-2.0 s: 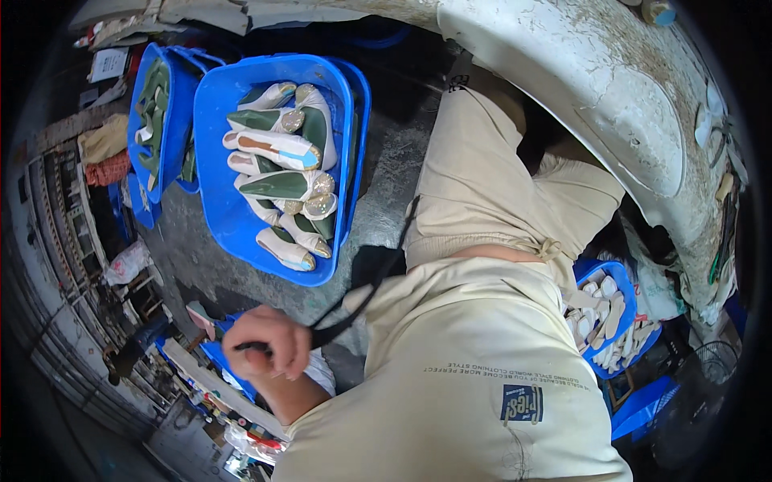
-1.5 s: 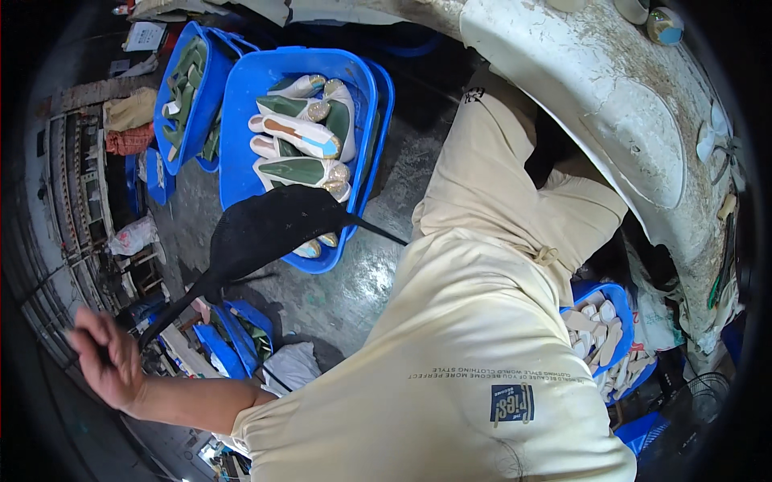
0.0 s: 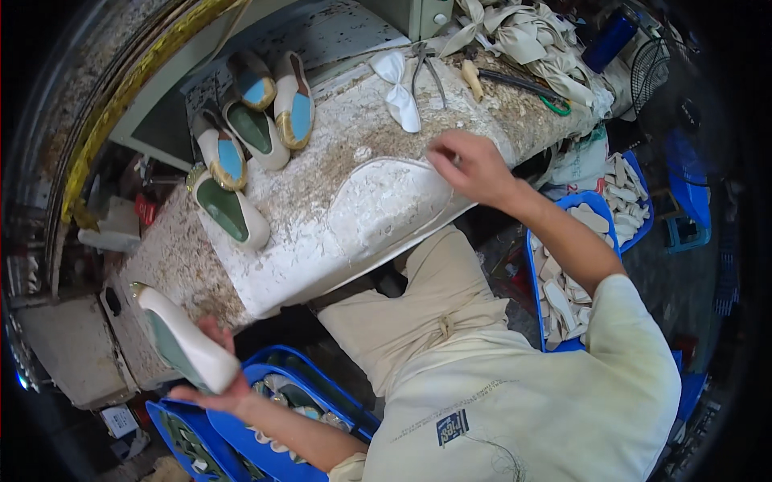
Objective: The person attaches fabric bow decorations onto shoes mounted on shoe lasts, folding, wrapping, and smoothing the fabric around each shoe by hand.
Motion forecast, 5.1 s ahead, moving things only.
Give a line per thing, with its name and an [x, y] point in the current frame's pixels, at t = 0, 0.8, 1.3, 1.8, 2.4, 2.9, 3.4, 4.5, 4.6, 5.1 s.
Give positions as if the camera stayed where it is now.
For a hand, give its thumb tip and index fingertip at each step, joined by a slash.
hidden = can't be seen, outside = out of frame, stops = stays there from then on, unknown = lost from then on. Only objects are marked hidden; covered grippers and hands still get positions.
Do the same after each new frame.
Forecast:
cream shoe with gold toe on green last: [185, 340] [396, 328] [356, 305] [356, 305] [356, 305] [356, 305] [366, 274] [372, 333] stops
cream satin fabric bow: [397, 90] [397, 90] [313, 216] [343, 303] [362, 312] [384, 331] [371, 266] [379, 335] [380, 335] [376, 323]
left hand: [180, 383]/[182, 328] [399, 332]/[375, 308] [323, 271]/[323, 250] [327, 287]/[336, 276] [374, 303]/[372, 301] [388, 317]/[383, 306] [367, 264]/[360, 260] [343, 322]/[381, 309] [347, 321]/[382, 307] [344, 317]/[374, 306]
right hand: [434, 160]/[436, 154] [384, 204]/[392, 173] [351, 222]/[351, 227] [378, 304]/[386, 303] [383, 315]/[391, 309] [395, 302]/[403, 314] [378, 263]/[385, 251] [383, 323]/[383, 316] [383, 323]/[390, 321] [397, 314]/[404, 323]

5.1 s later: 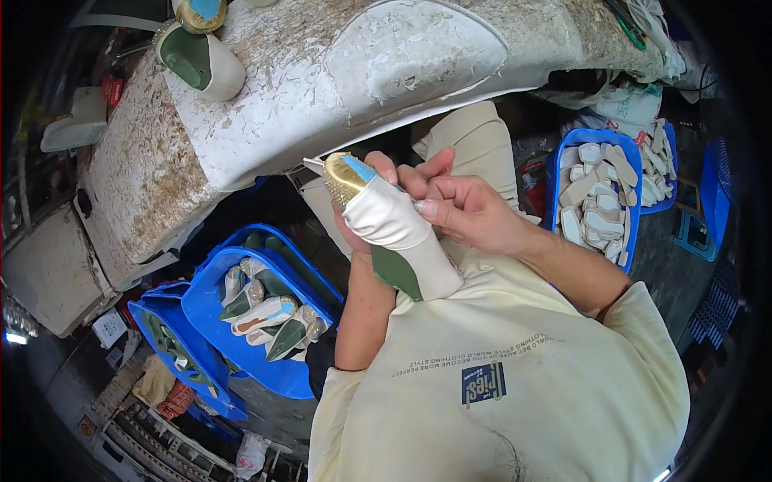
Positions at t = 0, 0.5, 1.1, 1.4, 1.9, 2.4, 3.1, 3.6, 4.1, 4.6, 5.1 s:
cream shoe with gold toe on green last: [393, 229] [392, 193] [384, 203] [395, 202] [427, 220] [413, 216] [387, 214] [316, 244] [263, 267] [227, 284] [227, 284]
cream shoe with gold toe on green last: [199, 63] [199, 63] [199, 63] [199, 63] [199, 63] [199, 63] [199, 63] [199, 63] [211, 203] [454, 170] [443, 205]
cream satin fabric bow: [384, 214] [311, 152] [295, 176] [310, 171] [362, 199] [396, 213] [323, 272] hidden hidden hidden hidden
left hand: [331, 197]/[388, 183] [333, 141]/[344, 131] [293, 191]/[284, 175] [303, 148]/[318, 153] [339, 167]/[358, 178] [382, 174]/[382, 157] [318, 248]/[307, 241] [121, 258]/[93, 266] [89, 247]/[183, 91] [490, 153]/[444, 112] outside
right hand: [425, 204]/[433, 222] [341, 135]/[343, 116] [310, 155]/[308, 141] [299, 151]/[299, 136] [325, 147]/[356, 154] [400, 260]/[408, 192] [350, 335]/[331, 276] [420, 201]/[414, 163] unknown

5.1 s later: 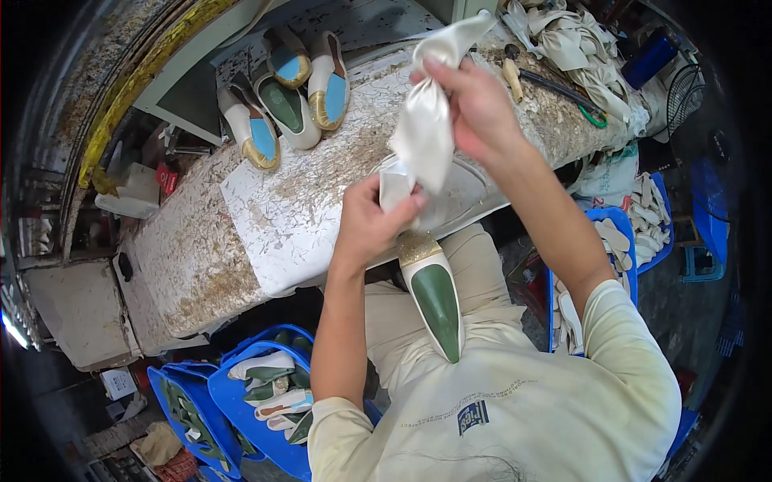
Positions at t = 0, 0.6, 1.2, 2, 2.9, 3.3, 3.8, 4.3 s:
cream satin fabric bow: [401, 190] [349, 337] [382, 274] [376, 275] [410, 274] [434, 273] [434, 276] [405, 295]
cream satin fabric bow: [434, 90] [438, 69] [389, 111] [389, 111] [389, 111] [389, 111] hidden hidden
left hand: [423, 203]/[413, 183] [360, 331]/[359, 317] [360, 265]/[343, 230] [326, 264]/[316, 255] [374, 277]/[357, 252] [436, 288]/[431, 281] [417, 274]/[414, 272] [409, 273]/[413, 271]
right hand: [431, 60]/[422, 62] [418, 37]/[421, 43] [381, 270]/[383, 267] [386, 297]/[378, 287] [439, 262]/[438, 259] [446, 277]/[443, 262] [440, 282]/[450, 275] [442, 276]/[421, 244]

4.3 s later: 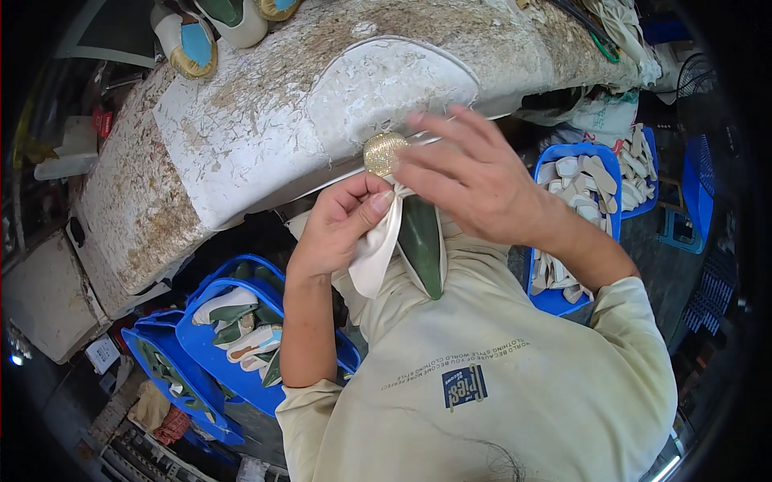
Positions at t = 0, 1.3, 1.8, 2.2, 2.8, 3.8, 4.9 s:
cream shoe with gold toe on green last: [414, 223] [414, 223] [419, 203] [421, 233] [420, 254] [407, 257] [375, 284]
cream satin fabric bow: [381, 235] [386, 198] [404, 169] [412, 207] [413, 235] [399, 245] [375, 259]
left hand: [389, 200]/[395, 197] [354, 195]/[356, 187] [360, 156]/[363, 158] [375, 186]/[401, 171] [373, 201]/[393, 200] [357, 197]/[381, 200] [362, 223]/[367, 197]
right hand: [440, 208]/[413, 154] [443, 193]/[438, 186] [428, 143]/[421, 140] [432, 180]/[428, 178] [429, 214]/[428, 214] [432, 234]/[437, 251] [376, 206]/[381, 186]

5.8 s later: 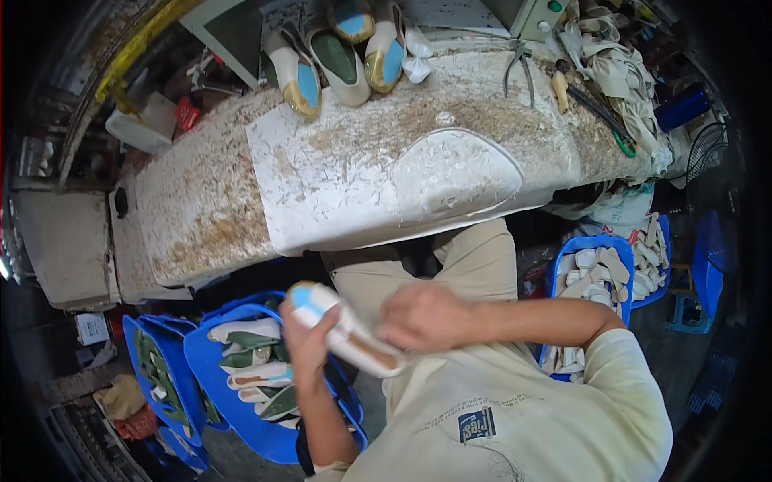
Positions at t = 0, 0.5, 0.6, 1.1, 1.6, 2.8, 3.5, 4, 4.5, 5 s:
cream shoe with gold toe on green last: [294, 76] [295, 57] [288, 84] [444, 281] [445, 273] [445, 273] [445, 273] [445, 273] [444, 269] [437, 304]
cream satin fabric bow: [417, 55] [417, 55] [417, 55] [417, 55] [403, 93] [436, 262] [437, 250] [434, 258] [435, 244] [424, 301]
left hand: [335, 310]/[306, 295] [229, 288]/[183, 271] [231, 262]/[117, 232] [457, 271]/[469, 232] [415, 153]/[387, 133] [456, 242]/[450, 250] [433, 242]/[428, 244] [401, 229]/[404, 234] [416, 215]/[426, 217] [428, 239]/[441, 253]
right hand: [394, 333]/[398, 320] [313, 87]/[328, 52] [311, 86]/[313, 52] [473, 45]/[450, 26] [451, 100]/[442, 95] [484, 237]/[475, 221] [477, 252]/[473, 238] [464, 220]/[463, 224] [464, 208]/[458, 215] [471, 274]/[468, 272]

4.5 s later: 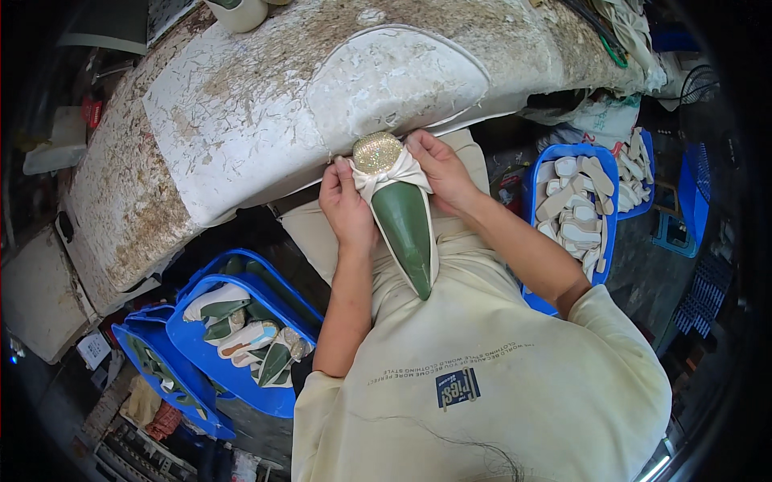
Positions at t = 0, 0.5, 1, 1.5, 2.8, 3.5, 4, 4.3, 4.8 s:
cream shoe with gold toe on green last: [398, 217] [390, 274] [378, 268] [401, 252] [362, 258] [229, 341] hidden hidden hidden
cream shoe with gold toe on green last: outside outside outside outside outside outside outside hidden [526, 247]
cream satin fabric bow: [387, 178] [394, 290] [384, 285] [372, 252] [337, 265] [205, 360] hidden hidden hidden
left hand: [339, 162]/[356, 160] [353, 203]/[375, 224] [342, 206]/[366, 224] [337, 225]/[349, 223] [320, 229]/[325, 222] [178, 358]/[184, 342] [173, 203]/[138, 176] unknown
right hand: [410, 139]/[402, 149] [419, 270]/[413, 265] [425, 275]/[433, 290] [393, 196]/[382, 191] [374, 279]/[375, 271] [313, 316]/[317, 298] unknown

